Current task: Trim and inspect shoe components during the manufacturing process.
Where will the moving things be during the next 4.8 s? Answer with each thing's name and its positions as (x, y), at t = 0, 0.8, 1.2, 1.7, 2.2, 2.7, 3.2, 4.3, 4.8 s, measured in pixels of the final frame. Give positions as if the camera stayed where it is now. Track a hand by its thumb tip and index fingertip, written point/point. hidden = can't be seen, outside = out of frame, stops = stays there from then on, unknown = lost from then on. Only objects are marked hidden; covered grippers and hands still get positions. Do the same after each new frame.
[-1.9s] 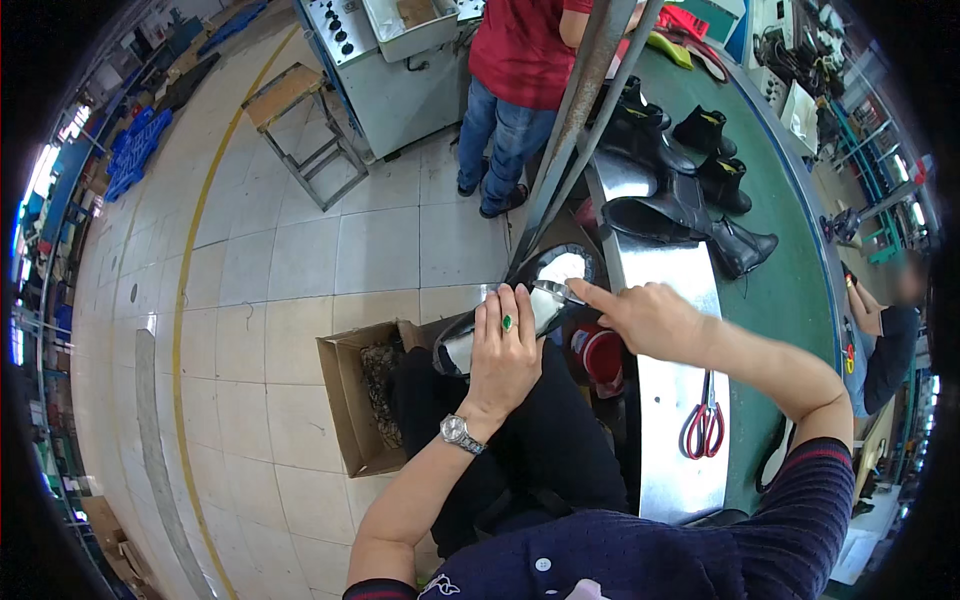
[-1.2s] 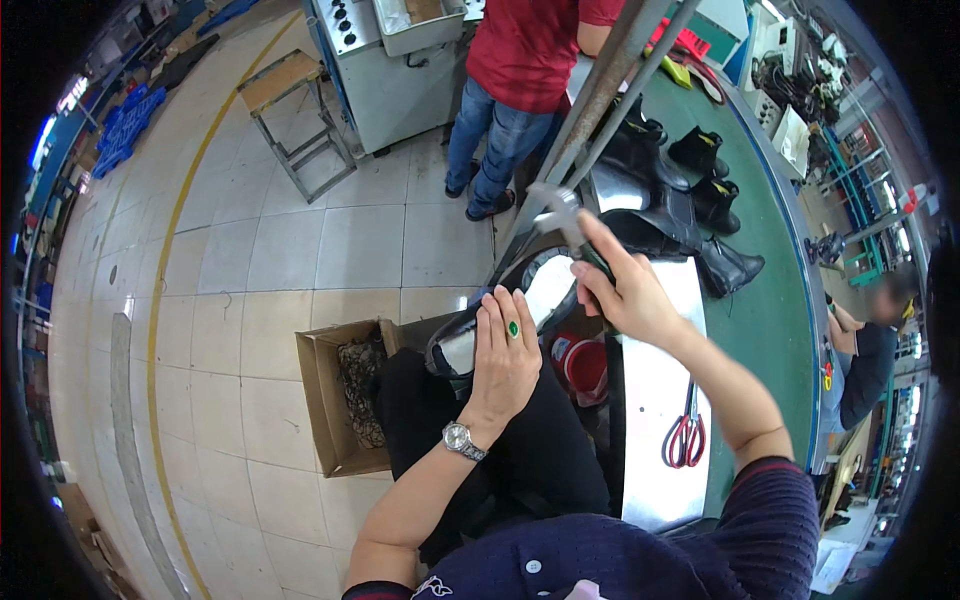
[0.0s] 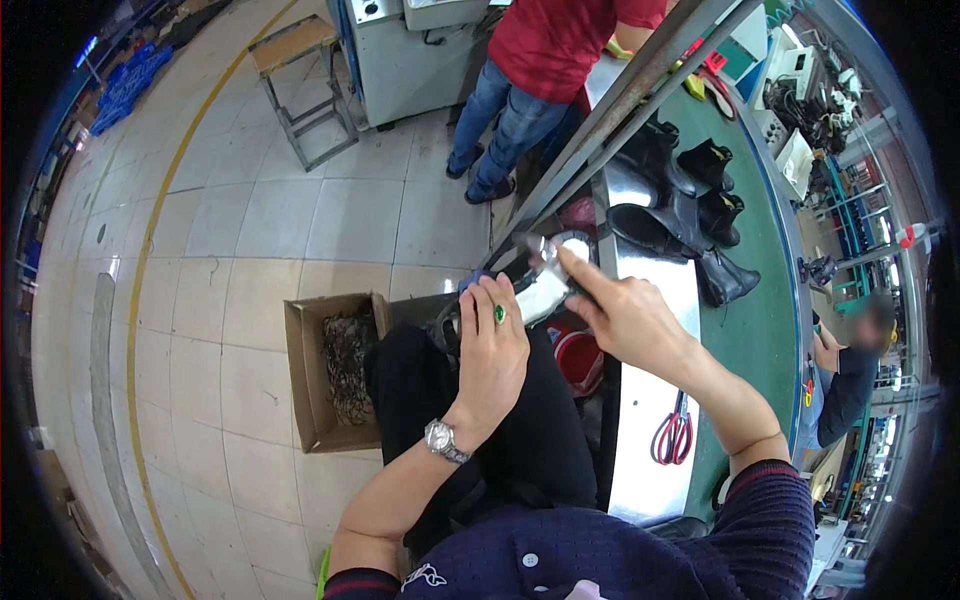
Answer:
black ankle boot with white insole: (522, 295) (521, 296) (509, 325) (450, 386) (477, 392) (473, 397) (465, 402) (470, 386) (484, 391)
green-handled lasting pliers: (558, 270) (517, 287) (541, 289) (515, 397) (498, 408) (441, 335) (434, 355) (448, 446) (562, 371)
left hand: (501, 328)/(497, 276) (481, 340)/(468, 287) (473, 357)/(479, 291) (427, 386)/(414, 382) (438, 387)/(448, 358) (462, 368)/(445, 329) (464, 382)/(448, 340) (490, 454)/(485, 426) (485, 385)/(465, 347)
right hand: (579, 297)/(566, 239) (543, 324)/(531, 261) (559, 317)/(552, 267) (534, 431)/(509, 376) (530, 437)/(488, 392) (499, 354)/(439, 308) (496, 377)/(443, 330) (520, 433)/(440, 419) (575, 384)/(540, 363)

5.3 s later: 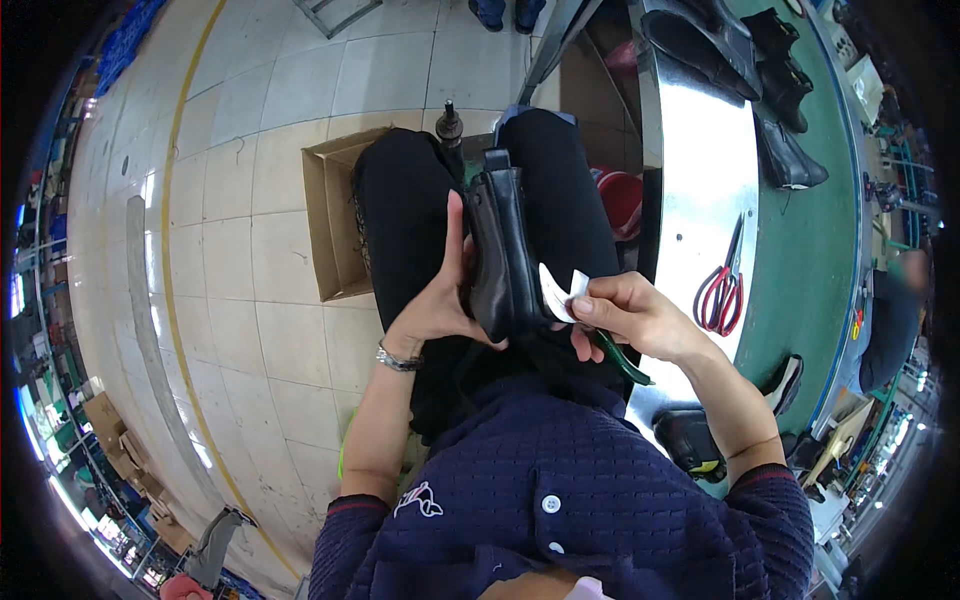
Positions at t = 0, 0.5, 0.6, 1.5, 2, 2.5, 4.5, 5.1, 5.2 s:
black ankle boot with white insole: (502, 252) (511, 282) (510, 289) (586, 298) (706, 222) (821, 318) (803, 363) stops
green-handled lasting pliers: (585, 315) (561, 321) (553, 313) (712, 240) stops
black ankle boot with tied insole: (789, 156) (789, 156) (789, 156) (789, 156) (789, 156) (789, 156) (503, 206) (496, 194) (500, 198)
left hand: (503, 345)/(449, 194) (523, 250)/(503, 230) (517, 245)/(497, 214) (499, 179)/(597, 235) (621, 312)/(645, 266) unknown
right hand: (574, 301)/(564, 328) (550, 326)/(587, 361) (550, 325)/(597, 343) (570, 171)/(557, 165) (599, 125)/(587, 112) (804, 358)/(795, 340) (541, 97)/(551, 143) (574, 186)/(557, 143) (545, 201)/(555, 140)

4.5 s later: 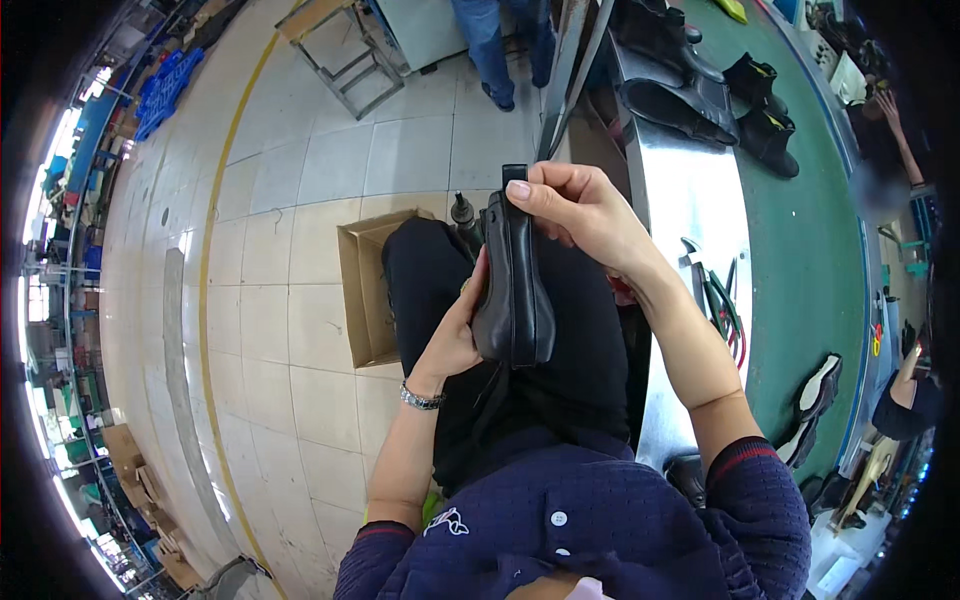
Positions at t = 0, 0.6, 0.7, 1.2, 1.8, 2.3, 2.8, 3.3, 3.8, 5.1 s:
black ankle boot with tied insole: (513, 277) (507, 265) (511, 269) (534, 274) (516, 266) (547, 309) (574, 350) (550, 324) (514, 320) (593, 357)
left hand: (513, 342)/(484, 248) (502, 273)/(495, 241) (497, 253)/(501, 234) (514, 256)/(495, 272) (477, 262)/(483, 272) (546, 310)/(525, 271) (580, 354)/(549, 309) (535, 324)/(543, 274) (516, 403)/(490, 309) (599, 346)/(575, 311)
right hand: (513, 186)/(529, 220) (556, 253)/(544, 218) (537, 268)/(545, 216) (570, 242)/(564, 211) (559, 286)/(556, 241) (631, 328)/(594, 300) (605, 358)/(623, 356) (566, 401)/(580, 297) (542, 391)/(532, 308) (621, 361)/(623, 350)

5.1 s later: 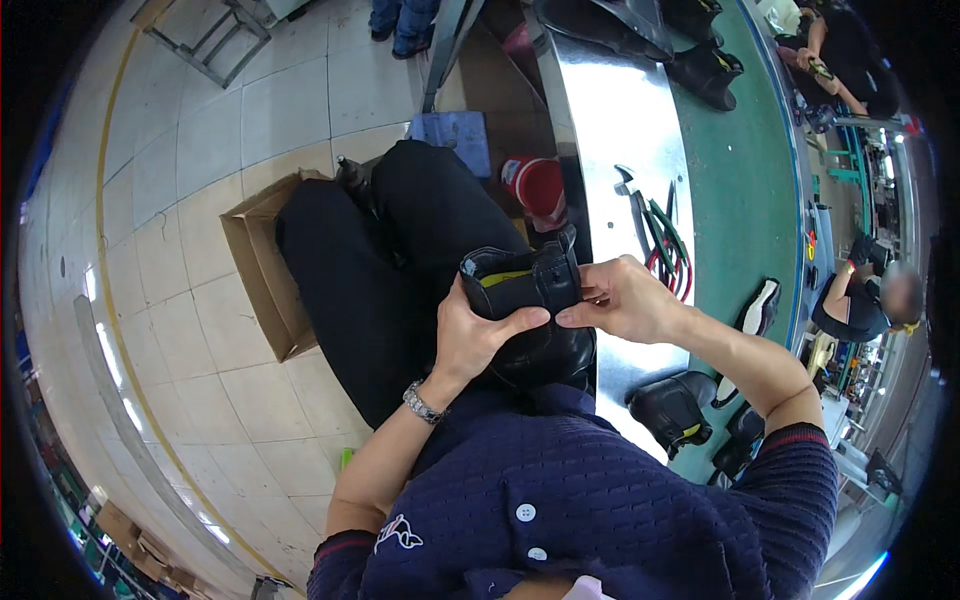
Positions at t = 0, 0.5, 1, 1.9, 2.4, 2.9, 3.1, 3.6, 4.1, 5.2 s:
green-handled lasting pliers: (643, 214) (643, 214) (633, 214) (396, 164) (397, 170) (324, 101) (307, 89) (334, 133) (488, 96) hidden
black ankle boot with tied insole: (528, 307) (432, 287) (372, 250) (374, 227) (371, 236) (373, 230) (371, 235) (374, 235) (374, 239) (594, 158)
left hand: (542, 311)/(503, 269) (368, 231)/(421, 222) (344, 225)/(394, 218) (329, 157)/(340, 127) (322, 172)/(320, 140) (314, 186)/(310, 150) (315, 191)/(310, 154) (308, 177)/(301, 155) (391, 256)/(371, 209) (584, 246)/(514, 69)
right hand: (567, 320)/(566, 305) (609, 207)/(615, 172) (626, 208)/(628, 198) (385, 173)/(381, 123) (410, 200)/(387, 126) (372, 155)/(316, 74) (362, 142)/(282, 58) (383, 158)/(326, 86) (491, 151)/(472, 43) (672, 203)/(637, 165)

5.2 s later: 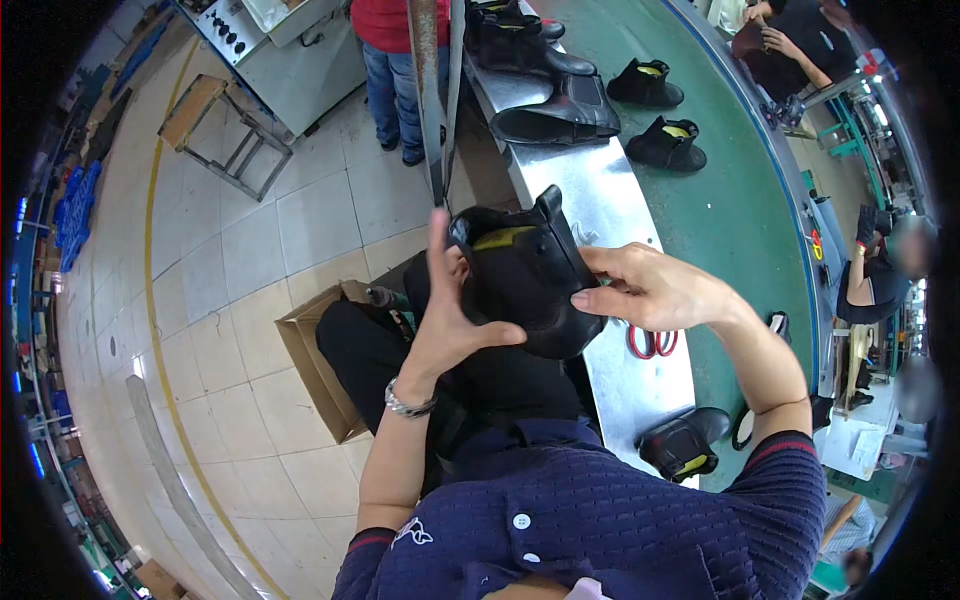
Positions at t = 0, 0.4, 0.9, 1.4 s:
black ankle boot with tied insole: (525, 277) (533, 264) (423, 357) (443, 399)
left hand: (535, 337)/(465, 219) (555, 271)/(510, 220) (403, 360)/(392, 293) (422, 369)/(429, 352)
right hand: (571, 302)/(562, 271) (575, 287)/(592, 272) (474, 419)/(433, 342) (461, 414)/(456, 374)

